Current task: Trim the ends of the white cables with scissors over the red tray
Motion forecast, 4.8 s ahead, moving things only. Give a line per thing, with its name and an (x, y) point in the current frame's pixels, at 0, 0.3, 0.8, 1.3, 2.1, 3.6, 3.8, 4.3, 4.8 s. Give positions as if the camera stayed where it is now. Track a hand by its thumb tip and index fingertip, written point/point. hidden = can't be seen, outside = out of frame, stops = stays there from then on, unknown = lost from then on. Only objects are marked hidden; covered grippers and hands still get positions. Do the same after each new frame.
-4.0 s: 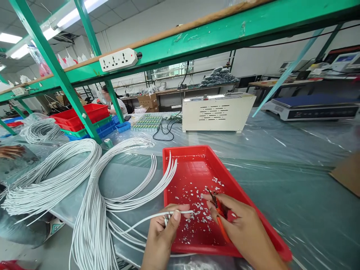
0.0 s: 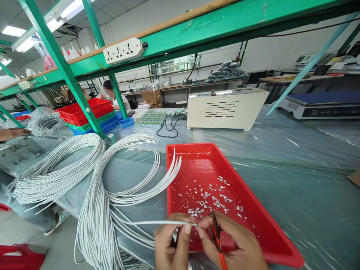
red-handled scissors: (218, 241) (216, 240) (222, 241) (227, 233) (221, 243) (210, 231) (206, 236) (205, 236) (209, 222)
small bunch of white cables: (175, 224) (177, 225) (176, 215) (177, 206) (176, 207) (174, 203) stops
left hand: (188, 225)/(192, 224) (189, 226)/(193, 225) (187, 216)/(189, 222) (188, 206)/(189, 223) (186, 206)/(192, 217) (182, 200)/(189, 215) (179, 199)/(187, 215) (177, 195)/(187, 211) (177, 195)/(185, 210)
right hand: (202, 227)/(202, 233) (203, 227)/(205, 235) (211, 229)/(209, 235) (215, 219)/(208, 211) (205, 226)/(205, 234) (197, 220)/(200, 228) (203, 223)/(198, 228) (212, 225)/(199, 226) (200, 216)/(208, 220)

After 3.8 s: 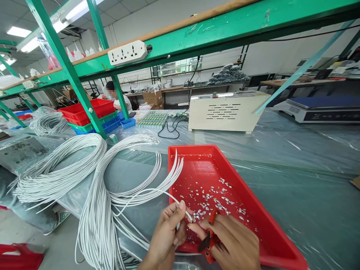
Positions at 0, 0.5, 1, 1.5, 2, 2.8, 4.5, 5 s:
red-handled scissors: (210, 238) (208, 238) (213, 223) (204, 226) (205, 225) (216, 234) (254, 268) (229, 253)
small bunch of white cables: (177, 203) (177, 203) (176, 202) (177, 202) (176, 203) (178, 204) (185, 237) (172, 247)
left hand: (182, 200)/(190, 216) (180, 196)/(190, 212) (181, 196)/(188, 211) (180, 198)/(189, 213) (179, 197)/(188, 213) (179, 199)/(191, 208) outside (182, 260)/(173, 253)
right hand: (206, 224)/(201, 230) (215, 227)/(202, 228) (203, 217)/(211, 222) (201, 219)/(210, 231) (205, 219)/(210, 231) (195, 225)/(197, 220) (229, 253)/(225, 256) unknown

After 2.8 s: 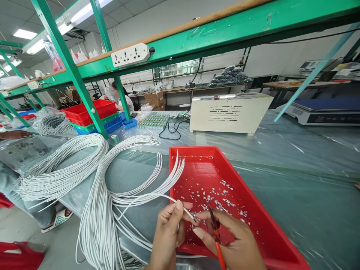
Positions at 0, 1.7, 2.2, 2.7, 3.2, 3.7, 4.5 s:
red-handled scissors: (217, 235) (255, 269) (230, 254) (214, 244) (215, 222) (215, 225) (216, 233)
small bunch of white cables: (179, 205) (186, 237) (173, 247) (186, 229) (173, 217) (175, 218) (175, 222)
left hand: (180, 199)/(192, 209) outside (183, 260)/(173, 252) (199, 241)/(195, 241) (196, 218)/(200, 218) (194, 215)/(198, 220) (199, 224)/(205, 235)
right hand: (196, 225)/(198, 220) (230, 254)/(226, 257) unknown

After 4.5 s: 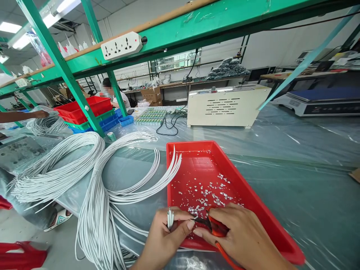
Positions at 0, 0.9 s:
small bunch of white cables: (171, 219) (178, 231)
left hand: (194, 220)/(201, 230) (190, 221)/(195, 226)
right hand: (197, 226)/(219, 235) (197, 223)/(219, 244)

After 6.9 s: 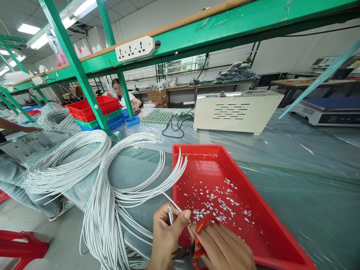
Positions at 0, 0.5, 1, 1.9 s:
red-handled scissors: (195, 246) (206, 245) (215, 217) (211, 233)
left hand: (190, 210)/(181, 221) (180, 201)/(180, 217) (181, 203)/(178, 217) (184, 207)/(180, 222)
right hand: (207, 239)/(191, 230) (210, 230)/(193, 221) (216, 211)/(204, 207) (187, 226)/(191, 237)

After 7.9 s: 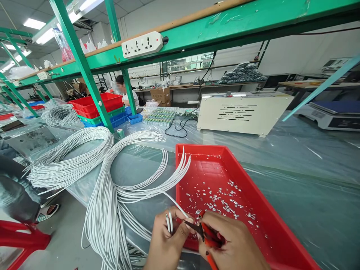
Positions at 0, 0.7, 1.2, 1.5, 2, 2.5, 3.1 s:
red-handled scissors: (205, 235) (218, 210) (221, 240) (223, 227) (239, 221) (230, 235) (227, 229)
small bunch of white cables: (171, 219) (170, 213) (175, 211) (173, 207) (181, 214) (186, 232) (184, 225)
left hand: (192, 217)/(190, 227) (189, 210)/(187, 220) (192, 210)/(195, 227) (191, 208)/(193, 201) (198, 211)/(207, 213) (198, 219)/(206, 221) (202, 218)/(207, 224)
right hand: (212, 240)/(215, 245) (214, 208)/(211, 209) (213, 230)/(203, 226) (220, 225)/(210, 217) (216, 213)/(211, 210) (209, 218)/(207, 220) (212, 216)/(213, 223)

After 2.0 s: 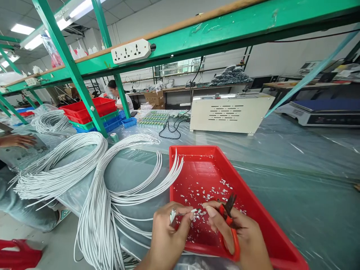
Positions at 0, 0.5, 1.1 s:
red-handled scissors: (228, 220) (219, 234) (217, 229)
small bunch of white cables: (173, 217) (178, 235) (176, 227)
left hand: (190, 212)/(198, 214) (190, 221)/(197, 221) (194, 220)/(198, 225)
right hand: (206, 213)/(202, 210) (200, 219)/(198, 220) (203, 216)/(204, 223)

